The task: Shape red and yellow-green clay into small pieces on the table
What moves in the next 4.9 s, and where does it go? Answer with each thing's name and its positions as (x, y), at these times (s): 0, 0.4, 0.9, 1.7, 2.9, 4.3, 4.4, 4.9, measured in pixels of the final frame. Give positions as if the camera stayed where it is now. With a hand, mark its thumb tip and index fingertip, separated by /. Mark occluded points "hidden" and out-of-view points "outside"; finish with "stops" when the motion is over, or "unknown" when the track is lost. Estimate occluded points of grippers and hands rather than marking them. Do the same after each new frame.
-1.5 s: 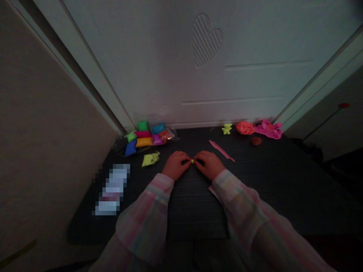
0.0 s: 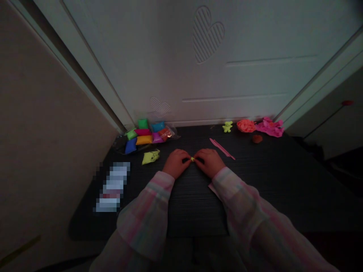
left hand: (191, 161)/(192, 160) (191, 161)/(192, 161) (192, 161)/(192, 161) (191, 161)/(192, 160) (192, 161)/(193, 161) (192, 158)/(192, 157) (192, 158)/(193, 157) (192, 156)/(190, 153)

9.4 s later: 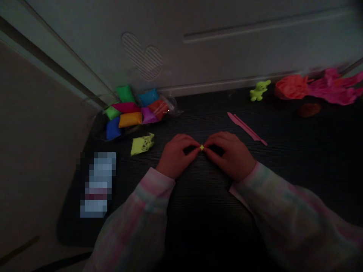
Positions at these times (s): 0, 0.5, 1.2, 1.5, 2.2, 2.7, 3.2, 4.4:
left hand: (200, 150)/(201, 147) (201, 151)/(201, 148) (199, 154)/(200, 152) (199, 154)/(200, 153) (200, 154)/(201, 152) (200, 154)/(201, 153) (199, 154)/(201, 153) (197, 149)/(198, 141)

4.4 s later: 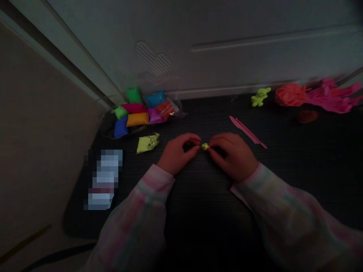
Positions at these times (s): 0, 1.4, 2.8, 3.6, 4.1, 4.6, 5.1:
left hand: (200, 149)/(202, 142) (200, 140)/(203, 141) (206, 148)/(207, 146) stops

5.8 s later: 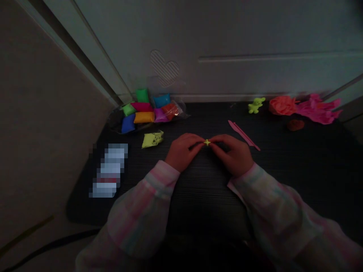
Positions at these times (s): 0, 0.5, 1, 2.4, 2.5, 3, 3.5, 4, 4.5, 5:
left hand: (205, 146)/(206, 143) (206, 146)/(204, 138) (205, 143)/(202, 133) (205, 142)/(202, 135) (206, 143)/(203, 137) (203, 138)/(199, 138) (204, 143)/(203, 140) (200, 148)/(202, 147) (200, 147)/(205, 147) (200, 147)/(205, 146)

